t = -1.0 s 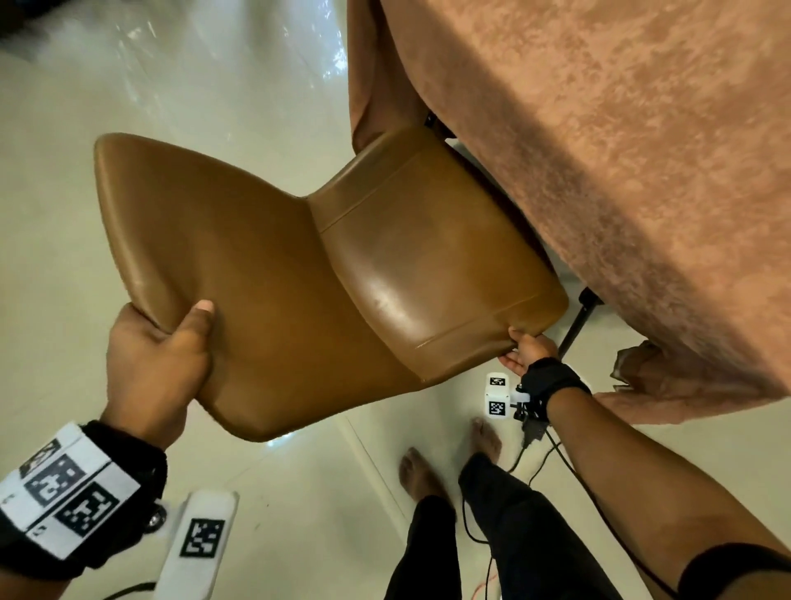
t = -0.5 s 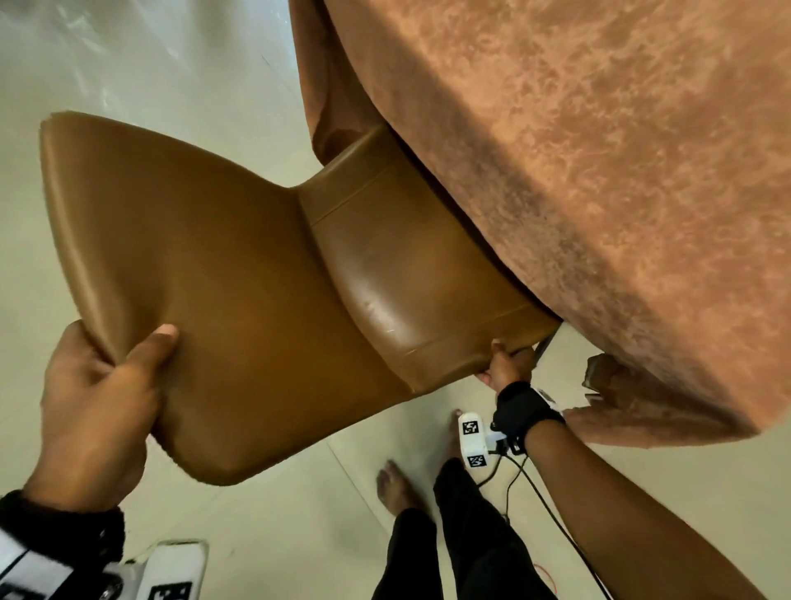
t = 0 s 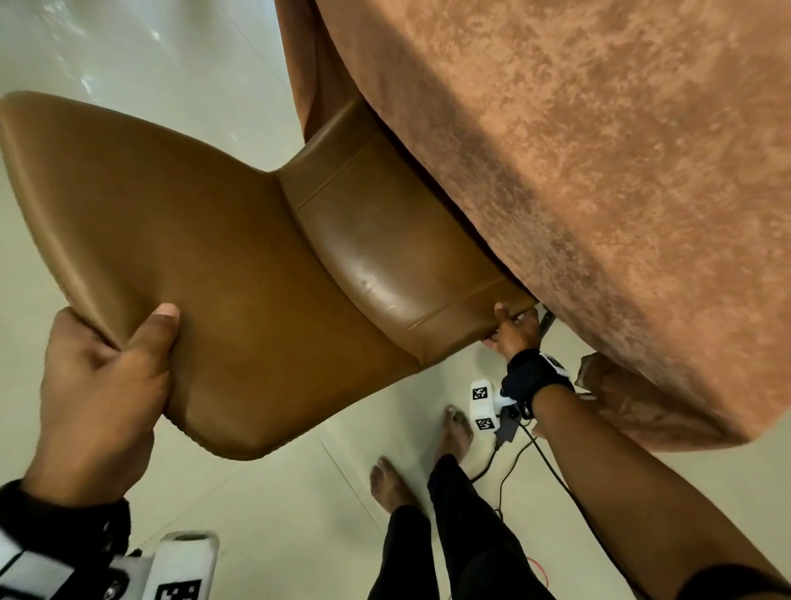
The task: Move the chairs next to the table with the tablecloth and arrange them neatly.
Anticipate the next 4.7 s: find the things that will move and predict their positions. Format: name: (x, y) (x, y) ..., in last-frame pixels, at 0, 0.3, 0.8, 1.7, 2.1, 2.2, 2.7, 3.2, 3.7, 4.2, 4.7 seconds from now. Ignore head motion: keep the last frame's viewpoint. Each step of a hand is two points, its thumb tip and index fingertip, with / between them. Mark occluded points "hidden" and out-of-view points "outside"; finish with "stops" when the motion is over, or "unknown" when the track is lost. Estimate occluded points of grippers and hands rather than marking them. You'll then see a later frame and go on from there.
left hand: (155, 298)/(143, 293) (159, 296)/(142, 292) (166, 296)/(136, 301) (421, 382)/(391, 283) (730, 369)/(702, 300) (762, 365)/(726, 293) outside outside outside outside outside
right hand: (493, 308)/(506, 300) (457, 331)/(468, 330) (459, 336)/(463, 337) (741, 423)/(732, 370) outside/(769, 363) outside outside outside outside outside outside

